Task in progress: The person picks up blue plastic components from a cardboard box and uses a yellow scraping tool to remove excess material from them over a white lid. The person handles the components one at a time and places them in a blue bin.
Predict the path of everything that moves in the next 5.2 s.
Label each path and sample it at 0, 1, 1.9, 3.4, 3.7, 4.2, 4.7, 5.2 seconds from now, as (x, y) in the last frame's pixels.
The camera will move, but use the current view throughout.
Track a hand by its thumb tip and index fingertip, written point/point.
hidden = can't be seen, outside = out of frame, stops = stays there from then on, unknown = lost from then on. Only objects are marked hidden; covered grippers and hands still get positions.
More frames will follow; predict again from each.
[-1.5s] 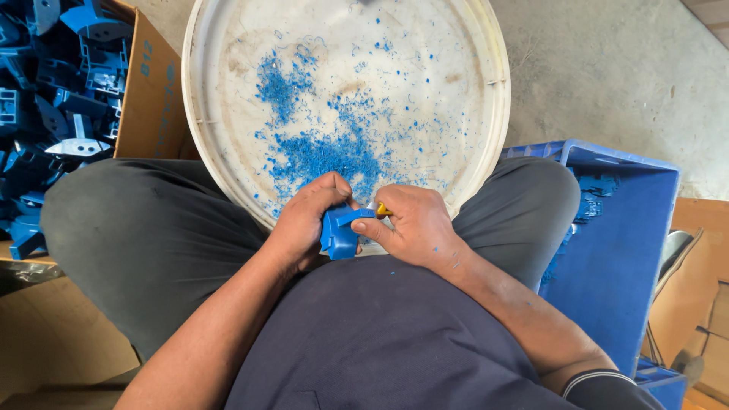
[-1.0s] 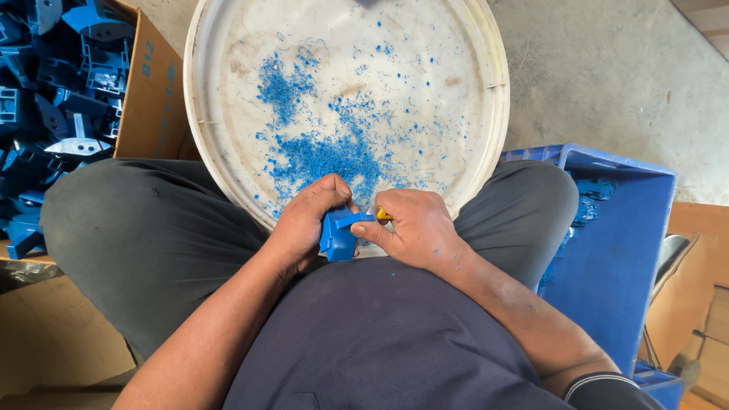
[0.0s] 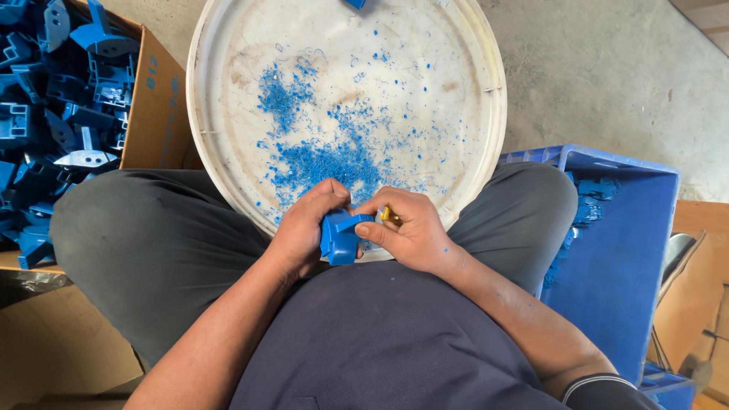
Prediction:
yellow scraping tool: (387, 214) (381, 197) (524, 152) (432, 127) (444, 113) (408, 141) (410, 163) (415, 157)
blue plastic component: (341, 237) (335, 204) outside hidden hidden hidden hidden hidden
blue plastic component: (355, 3) (355, 3) (355, 3) (425, 187) (425, 156) (449, 153) (476, 132) (439, 143)
left hand: (337, 192)/(346, 199) (317, 159)/(335, 184) outside (408, 124)/(408, 132) (407, 123)/(398, 104) (373, 132)/(379, 133) (383, 128)/(371, 127) (359, 120)/(358, 123)
right hand: (359, 229)/(363, 213) (359, 215)/(383, 203) (505, 150)/(519, 146) (408, 133)/(409, 112) (419, 127)/(433, 133) (417, 141)/(399, 138) (387, 164)/(391, 155) (399, 163)/(402, 158)

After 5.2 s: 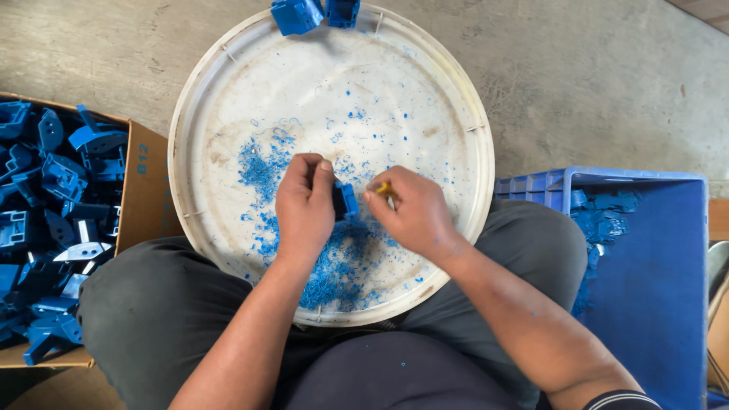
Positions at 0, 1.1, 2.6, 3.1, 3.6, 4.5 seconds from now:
yellow scraping tool: (385, 190) (364, 208) (364, 212) (363, 228) (362, 220) (362, 230)
blue plastic component: (344, 200) (345, 216) stops
left hand: (326, 164)/(328, 166) (342, 176)/(340, 167) (347, 179)/(344, 169) (347, 179)/(345, 170) (346, 178)/(343, 170) (342, 174)/(337, 168)
right hand: (370, 199)/(373, 193) (336, 257)/(360, 209) (332, 253)/(364, 215) (332, 247)/(369, 232) (331, 249)/(370, 229) (330, 245)/(372, 236)

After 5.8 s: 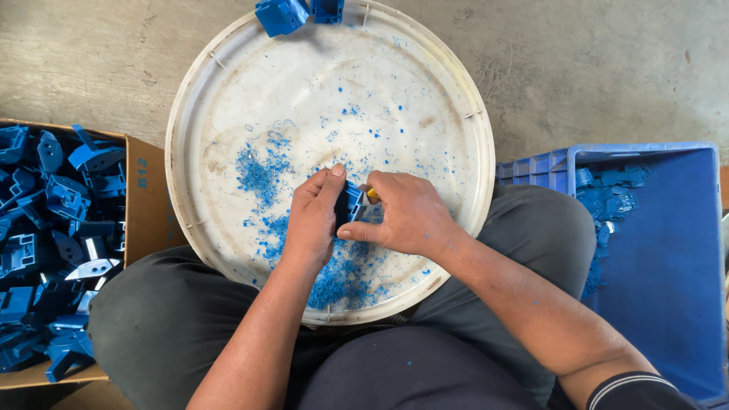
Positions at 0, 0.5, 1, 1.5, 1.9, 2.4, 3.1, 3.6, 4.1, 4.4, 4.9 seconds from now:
yellow scraping tool: (372, 195) (369, 198) (367, 207) (371, 202) (376, 195) (374, 203) (348, 212) (348, 212) (349, 213) (348, 208) (385, 168)
blue plastic component: (350, 203) (349, 206) (350, 206) (340, 188) (350, 182) (349, 183) (336, 209) (337, 208) (339, 207) (337, 203) (337, 181)
left hand: (337, 167)/(345, 192) (337, 170)/(341, 194) (342, 169)/(346, 194) (328, 169)/(334, 176) (342, 185)/(340, 185) (345, 180)/(340, 184) (323, 166)/(323, 187) (324, 166)/(324, 187) (327, 167)/(323, 191) (326, 166)/(324, 194) (355, 169)/(342, 171)
right hand: (342, 241)/(375, 200) (340, 241)/(375, 205) (339, 240)/(375, 212) (343, 218)/(375, 215) (346, 212)/(382, 209) (349, 208)/(381, 213) (349, 216)/(347, 206) (349, 217)/(348, 207) (346, 219)/(347, 206) (349, 214)/(349, 202) (387, 177)/(376, 162)

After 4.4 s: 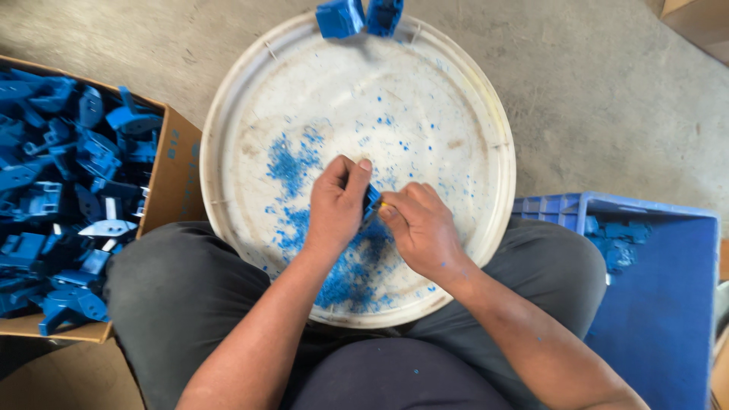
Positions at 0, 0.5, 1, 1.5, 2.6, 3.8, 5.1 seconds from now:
yellow scraping tool: (383, 206) (424, 176) (409, 198) (402, 203) (398, 207) (394, 214) (395, 215)
blue plastic component: (370, 200) (377, 179) (380, 204) (381, 206) (378, 212) (377, 208) (375, 206)
left hand: (368, 164)/(360, 190) (398, 170)/(383, 171) (381, 166)/(379, 188) (387, 168)/(382, 191) (388, 168)/(380, 192) (384, 166)/(378, 190) (379, 162)/(375, 187)
right hand: (383, 212)/(384, 201) (425, 185)/(416, 169) (374, 237)/(398, 199) (371, 241)/(401, 205) (364, 254)/(397, 211) (361, 246)/(395, 218) (364, 240)/(400, 222)

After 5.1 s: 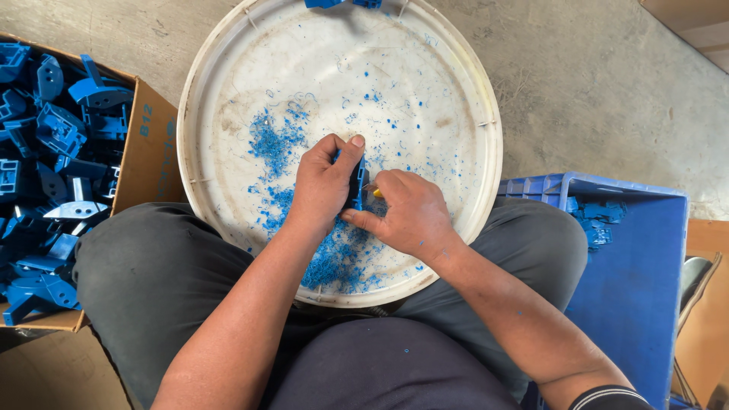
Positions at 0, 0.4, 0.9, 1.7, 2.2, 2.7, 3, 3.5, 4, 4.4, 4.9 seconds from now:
yellow scraping tool: (377, 194) (375, 202) (383, 190) (380, 172) (372, 176) (388, 191) (375, 188) (375, 189) (373, 189) (374, 204) (385, 194)
left hand: (359, 138)/(354, 165) (356, 137)/(353, 164) (328, 130)/(336, 153) (345, 134)/(346, 161) (359, 140)/(355, 163) (339, 129)/(338, 157) (342, 132)/(340, 157) (344, 133)/(342, 160) (345, 134)/(342, 160) (354, 139)/(347, 163) (347, 134)/(342, 159)
right hand: (344, 221)/(382, 202) (343, 221)/(381, 209) (353, 200)/(386, 204) (386, 167)/(390, 172) (377, 177)/(386, 179) (362, 206)/(374, 185) (349, 211)/(369, 185) (351, 211)/(370, 185) (350, 210)/(370, 185) (345, 218)/(378, 211) (352, 220)/(375, 205)

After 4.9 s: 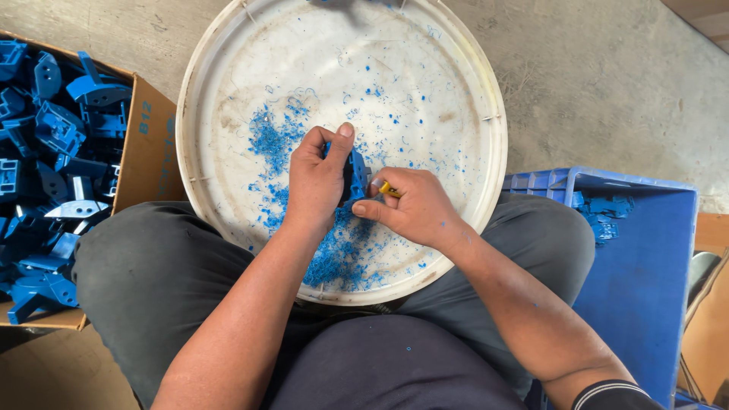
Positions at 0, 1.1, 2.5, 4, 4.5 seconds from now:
yellow scraping tool: (387, 189) (380, 189) (391, 174) (385, 185) (381, 197)
blue plastic component: (355, 177) (360, 174) (365, 180) (366, 190) (365, 188)
left hand: (348, 128)/(344, 153) (339, 134)/(340, 161) (361, 141)/(356, 150) (362, 153)/(353, 161) (362, 150)/(352, 160)

